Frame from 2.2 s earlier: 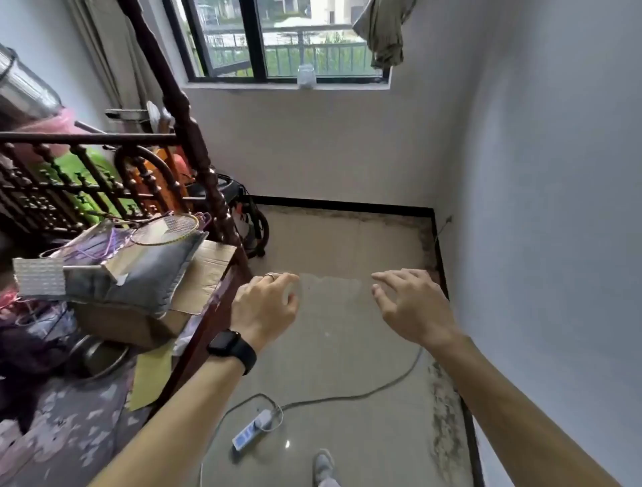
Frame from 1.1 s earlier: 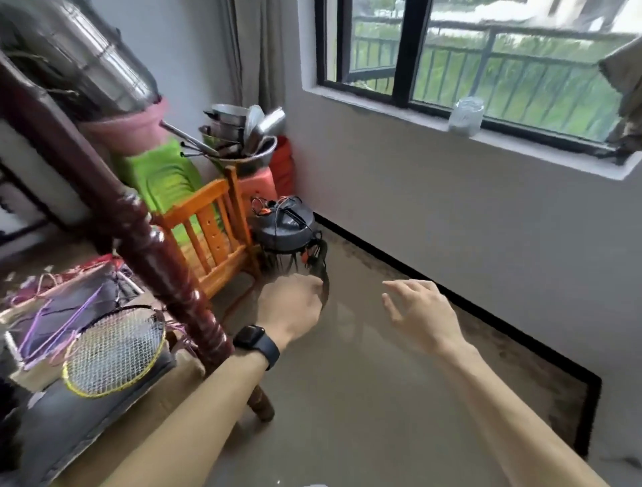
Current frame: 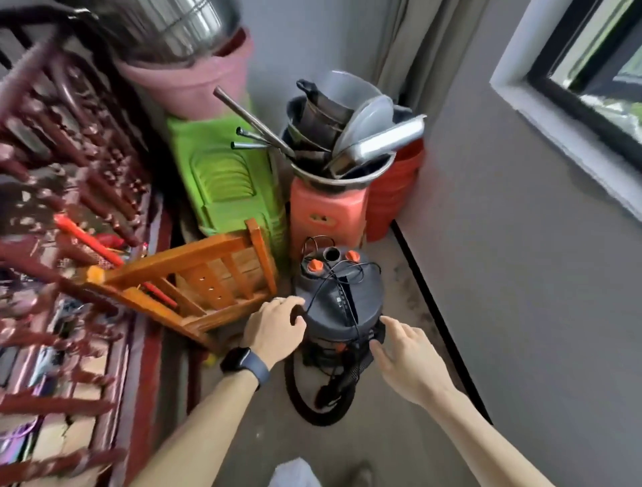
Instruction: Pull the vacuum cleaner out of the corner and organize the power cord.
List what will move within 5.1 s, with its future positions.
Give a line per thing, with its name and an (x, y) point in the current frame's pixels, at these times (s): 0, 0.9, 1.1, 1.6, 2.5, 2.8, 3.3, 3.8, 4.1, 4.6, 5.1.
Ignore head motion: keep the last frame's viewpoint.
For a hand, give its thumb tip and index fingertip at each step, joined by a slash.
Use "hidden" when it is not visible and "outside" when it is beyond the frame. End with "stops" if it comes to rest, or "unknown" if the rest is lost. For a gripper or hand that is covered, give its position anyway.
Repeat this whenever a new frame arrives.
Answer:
grey canister vacuum cleaner: (339, 301) (343, 293) (344, 299) (357, 332) (336, 418) (324, 450) outside outside outside outside outside
black power cord: (336, 273) (333, 267) (331, 276) (342, 316) (321, 438) (302, 481) outside outside outside outside outside
black ribbed vacuum hose: (316, 412) (329, 400) (339, 406) (369, 453) outside outside outside outside outside outside outside
left hand: (298, 316)/(304, 301) (318, 278)/(319, 265) (319, 285)/(320, 272) (332, 333)/(330, 316) (327, 480)/(314, 456) outside outside outside outside outside outside
right hand: (373, 339)/(381, 313) (339, 304)/(345, 269) (344, 308)/(342, 275) (364, 351)/(356, 315) (368, 447)/(335, 424) (359, 486)/(320, 466) outside outside outside outside outside

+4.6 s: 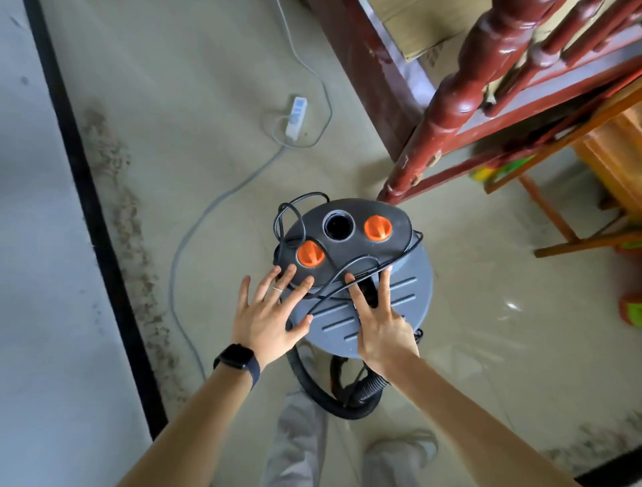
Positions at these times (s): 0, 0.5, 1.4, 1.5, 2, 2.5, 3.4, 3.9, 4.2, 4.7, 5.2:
grey canister vacuum cleaner: (356, 273) (324, 222) (319, 223) stops
black power cord: (331, 271) (289, 211) (291, 159) (285, 133) outside outside outside outside outside outside outside
black ribbed vacuum hose: (341, 410) (321, 360) (317, 344) stops
left hand: (306, 313)/(305, 276) (280, 261)/(272, 229) (258, 181)/(259, 174) (234, 147)/(218, 149) outside outside outside outside outside outside outside
right hand: (365, 328)/(348, 272) (337, 263)/(307, 207) (330, 176)/(338, 170) (338, 150)/(359, 147) outside/(137, 49) outside outside outside outside outside outside

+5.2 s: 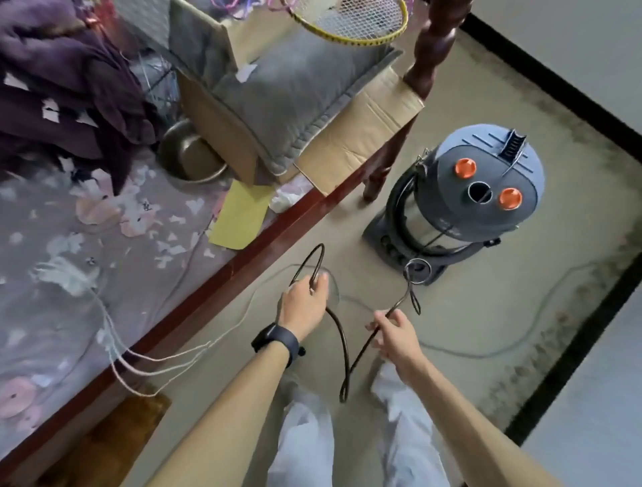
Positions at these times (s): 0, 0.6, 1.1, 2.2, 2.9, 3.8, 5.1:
black power cord: (343, 341) (305, 287) (319, 254) (399, 230) (332, 262) (317, 248) (292, 244)
left hand: (321, 273)/(319, 296) (286, 269)/(289, 274) (307, 261)/(307, 261) (403, 221)/(401, 209) (294, 267)/(290, 265) (302, 277)/(304, 257) (291, 299)/(287, 297)
right hand: (375, 309)/(377, 319) (322, 251)/(327, 247) (339, 260)/(344, 258) (405, 215)/(410, 205) (381, 221)/(378, 226) (357, 248)/(353, 256) (306, 303)/(309, 286)

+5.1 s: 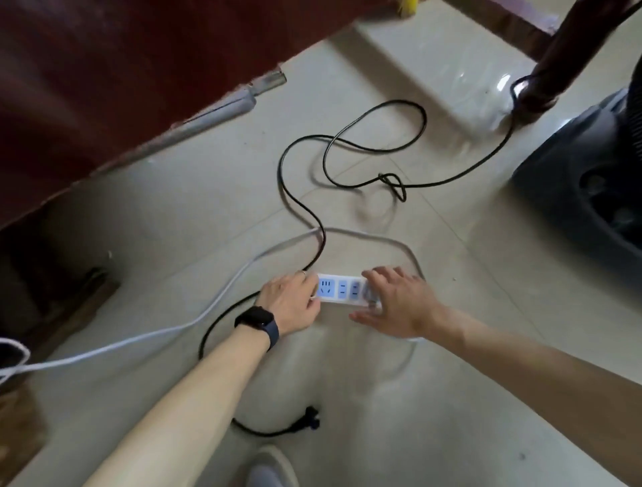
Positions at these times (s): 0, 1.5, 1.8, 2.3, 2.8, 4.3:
black power cord: (341, 166) (344, 171) (348, 167) (346, 165) (346, 161) (404, 166)
left hand: (317, 295)/(310, 289) (307, 284)/(302, 295) (310, 285)/(303, 285) (319, 283)/(314, 278) (320, 279)/(325, 279) unknown
right hand: (351, 311)/(365, 275) (365, 310)/(381, 277) (364, 307)/(380, 273) (364, 308)/(381, 275) (376, 311)/(382, 276) unknown

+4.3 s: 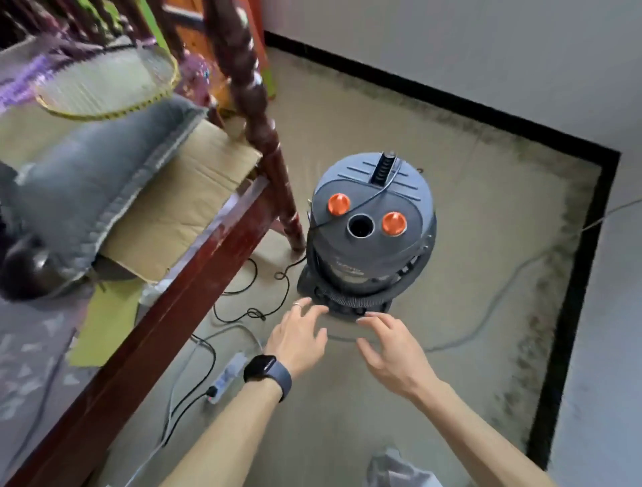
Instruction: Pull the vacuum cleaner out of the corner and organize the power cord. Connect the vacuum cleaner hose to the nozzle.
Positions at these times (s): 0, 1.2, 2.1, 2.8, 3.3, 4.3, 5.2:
black power cord: (246, 306) (246, 306) (246, 306) (396, 176) (430, 190) (403, 202) (417, 172)
black ribbed vacuum hose: (351, 299) (351, 299) (382, 199) (363, 203) (315, 187) (271, 174) (305, 198)
left hand: (323, 329)/(326, 307) (387, 132)/(365, 131) (383, 126)/(368, 135) (368, 158)/(364, 150) (352, 118)/(337, 125) (317, 110)/(304, 115) (338, 138)/(325, 138)
right hand: (360, 343)/(358, 323) (442, 139)/(442, 141) (399, 174)/(400, 169) (388, 150)/(397, 151) (431, 153)/(430, 150) (366, 159)/(366, 163) (413, 144)/(413, 143)

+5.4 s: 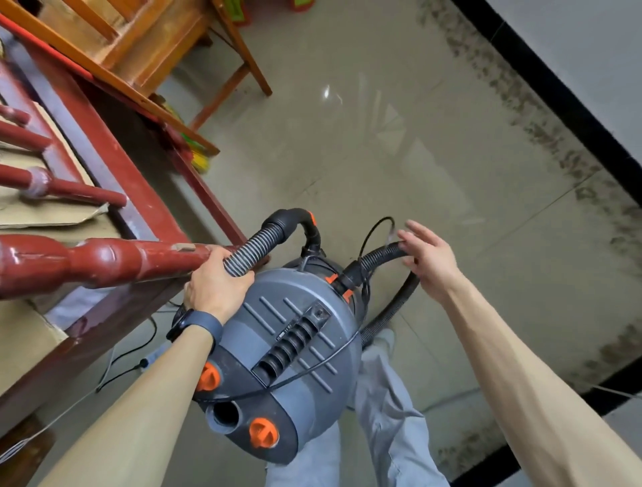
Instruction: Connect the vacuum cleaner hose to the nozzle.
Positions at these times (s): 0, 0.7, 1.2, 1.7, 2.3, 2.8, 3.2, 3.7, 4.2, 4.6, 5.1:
black power cord: (356, 326) (356, 333) (297, 369) outside (230, 454) (228, 473) (228, 473) (228, 473) outside outside outside
black ribbed vacuum hose: (256, 248) (249, 249) (221, 279) (64, 402) outside outside outside (263, 470) (257, 456) outside outside
left hand: (252, 270)/(236, 261) (249, 270)/(231, 260) (222, 310)/(200, 299) (100, 449)/(84, 416) outside outside outside (185, 432)/(192, 426) (154, 441)/(170, 434) (246, 483)/(223, 453) (136, 456)/(135, 449)
right hand: (400, 236)/(398, 227) (376, 287)/(380, 290) (313, 411)/(330, 404) outside outside outside outside (320, 444)/(341, 404) outside (271, 479)/(275, 482) outside

